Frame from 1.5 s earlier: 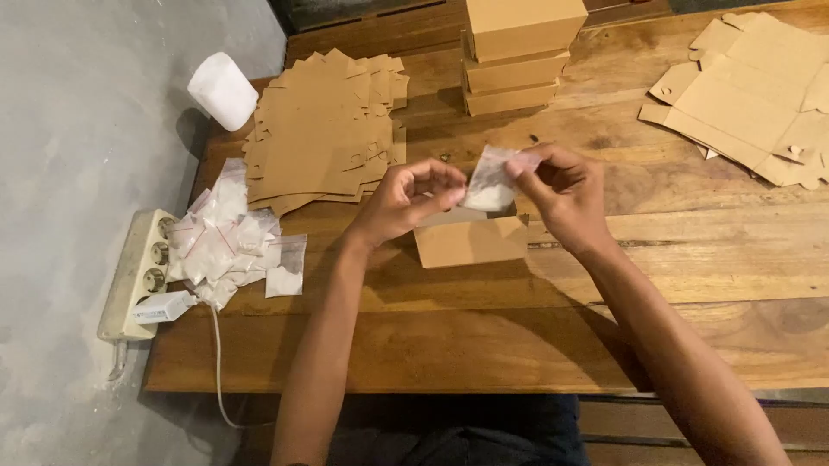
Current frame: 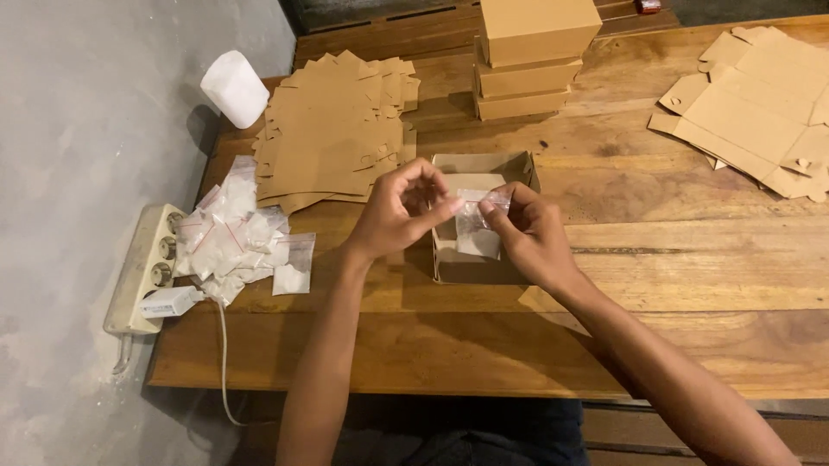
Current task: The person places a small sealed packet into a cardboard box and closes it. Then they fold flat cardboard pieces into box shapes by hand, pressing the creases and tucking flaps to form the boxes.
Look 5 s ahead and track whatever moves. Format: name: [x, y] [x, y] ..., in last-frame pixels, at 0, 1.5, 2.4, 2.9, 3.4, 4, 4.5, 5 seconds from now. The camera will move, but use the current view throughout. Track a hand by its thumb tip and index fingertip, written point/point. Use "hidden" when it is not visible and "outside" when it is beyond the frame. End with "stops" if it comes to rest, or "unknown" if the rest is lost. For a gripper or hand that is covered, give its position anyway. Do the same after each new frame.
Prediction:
small zip bag of white powder: [478, 223] [493, 196] [495, 207] [488, 210] [490, 206] [476, 213] [503, 198] [488, 185]
left hand: [457, 211]/[449, 196] [483, 190]/[462, 170] [487, 198]/[495, 186] [479, 197]/[483, 184] [477, 195]/[479, 183] [491, 201]/[487, 181] [489, 204]/[483, 186] [501, 210]/[484, 177]
right hand: [481, 210]/[481, 213] [518, 176]/[519, 176] [498, 191]/[517, 171] [503, 193]/[510, 192] [511, 188]/[520, 187] [500, 198]/[503, 199] [532, 165]/[530, 178] [514, 177]/[520, 181]

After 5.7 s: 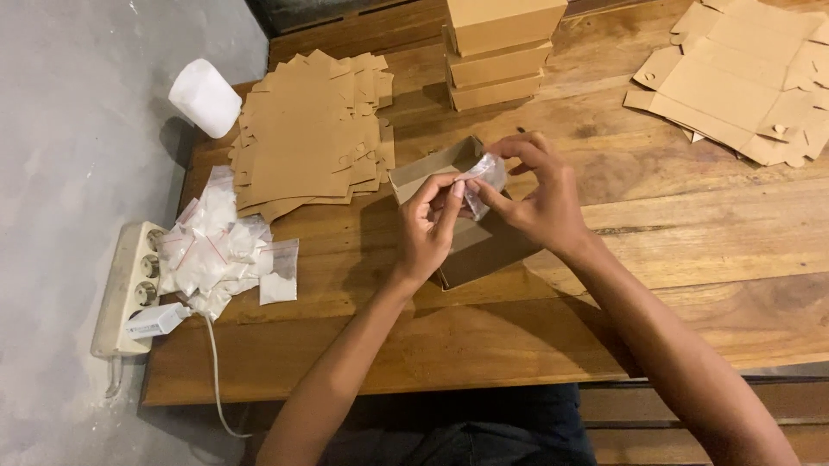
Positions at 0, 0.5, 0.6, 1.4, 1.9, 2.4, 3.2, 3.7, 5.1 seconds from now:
small zip bag of white powder: [482, 185] [472, 209] [468, 224] [458, 252] [431, 261] [418, 254] [429, 240] [429, 240] hidden
brown cardboard box with lid: [469, 220] [469, 220] [469, 220] [467, 208] [469, 205] [467, 203] [463, 212] [492, 160] [472, 165]
left hand: [462, 187]/[473, 180] [448, 181]/[443, 150] [424, 165]/[399, 131] [418, 181]/[408, 161] [425, 177]/[415, 157] [430, 185]/[427, 162] [418, 178]/[415, 150] [480, 256]/[406, 149] [486, 214]/[449, 165]
right hand: [472, 184]/[488, 154] [475, 196]/[478, 190] [470, 205]/[471, 201] [478, 201]/[466, 187] [432, 265]/[465, 288] [420, 280]/[431, 278] [506, 184]/[499, 145] [548, 126]/[552, 110] [483, 192]/[493, 143]

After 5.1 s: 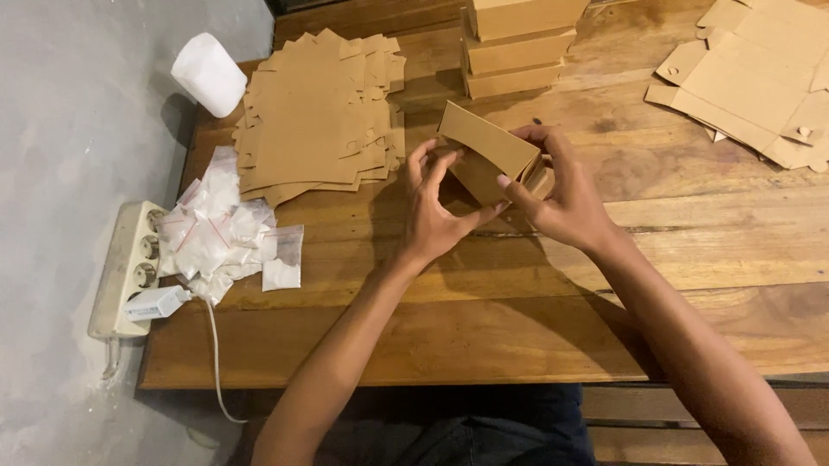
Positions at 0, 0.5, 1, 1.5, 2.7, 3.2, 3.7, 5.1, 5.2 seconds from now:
brown cardboard box with lid: [490, 155] [482, 157] [497, 170] [497, 166] outside outside stops
flat die-cut cardboard blank: [315, 114] [315, 114] [315, 114] [315, 114] [315, 114] [315, 114] [315, 114] [351, 59] [425, 95]
left hand: [501, 207]/[465, 154] [483, 205]/[446, 165] [501, 210]/[468, 128] [498, 212]/[481, 149] [453, 172]/[443, 139] [449, 172]/[440, 142] [406, 168]/[411, 161] [427, 160]/[426, 211] [420, 168]/[421, 204]
right hand: [499, 184]/[513, 133] [503, 211]/[499, 151] [487, 187]/[512, 104] [503, 218]/[511, 136] outside outside [420, 16]/outside [457, 0]/[482, 68] [547, 30]/[559, 86]

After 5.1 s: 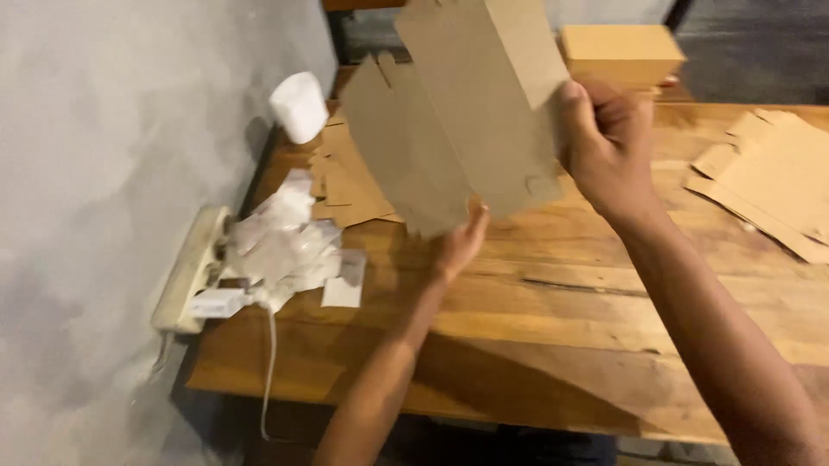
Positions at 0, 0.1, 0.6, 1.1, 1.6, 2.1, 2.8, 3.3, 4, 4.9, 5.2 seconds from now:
flat die-cut cardboard blank: [456, 114] [507, 151] [528, 231] [521, 256] [521, 258] [513, 269] [502, 308] stops
left hand: [483, 205]/[473, 251] [476, 211]/[469, 244] [437, 154]/[446, 160] [558, 281]/[560, 242] [573, 281]/[553, 231] [576, 300]/[552, 240] [594, 334]/[549, 243] [580, 347]/[565, 257] [574, 326]/[574, 249] [582, 353]/[566, 257] [581, 353]/[572, 251]
right hand: [572, 84]/[586, 138] [634, 114]/[641, 160] [632, 252]/[615, 252] [608, 241]/[586, 223] [581, 245]/[573, 215] [592, 258]/[569, 243] [563, 293]/[548, 258] [583, 245]/[579, 232] [584, 271]/[583, 236] [590, 376]/[553, 233] [580, 339]/[565, 209]

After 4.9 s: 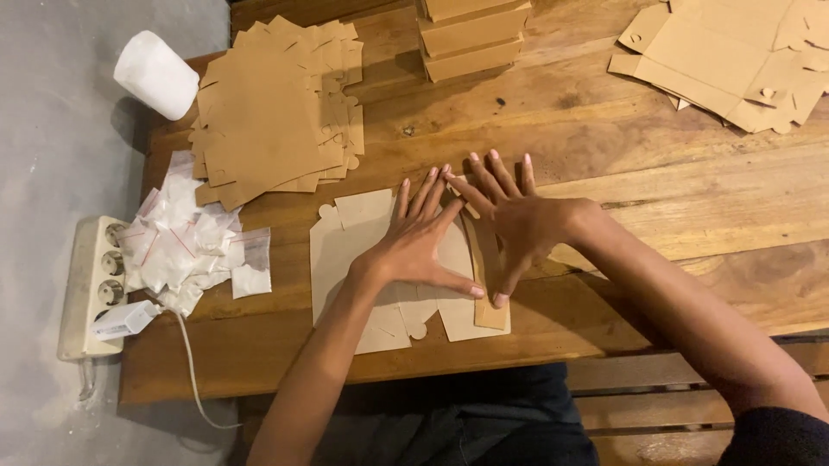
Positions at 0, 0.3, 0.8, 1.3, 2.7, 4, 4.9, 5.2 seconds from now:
right hand: [495, 325]/[448, 174] [484, 288]/[460, 143] [481, 209]/[493, 103] [482, 266]/[472, 131] [480, 222]/[484, 121] [475, 235]/[486, 120] [472, 271]/[474, 132] [490, 323]/[454, 172]

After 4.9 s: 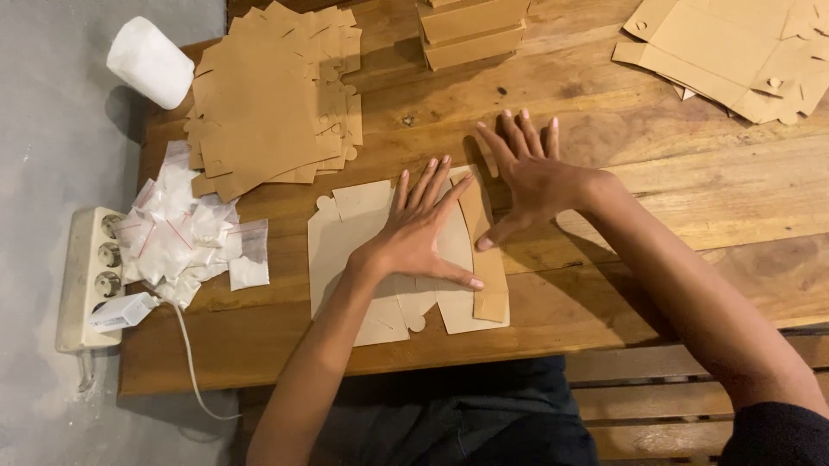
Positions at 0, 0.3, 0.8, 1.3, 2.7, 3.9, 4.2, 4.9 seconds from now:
left hand: [485, 295]/[472, 177] [486, 295]/[467, 184] [484, 295]/[471, 179] [485, 295]/[472, 175] [482, 292]/[469, 179] [482, 292]/[471, 179] [484, 292]/[469, 185] [482, 291]/[459, 165]
right hand: [471, 262]/[475, 120] [489, 314]/[454, 161] [477, 254]/[469, 121] [477, 191]/[483, 109] [485, 282]/[460, 152] [480, 286]/[466, 138] [487, 307]/[456, 160] [474, 193]/[481, 119]

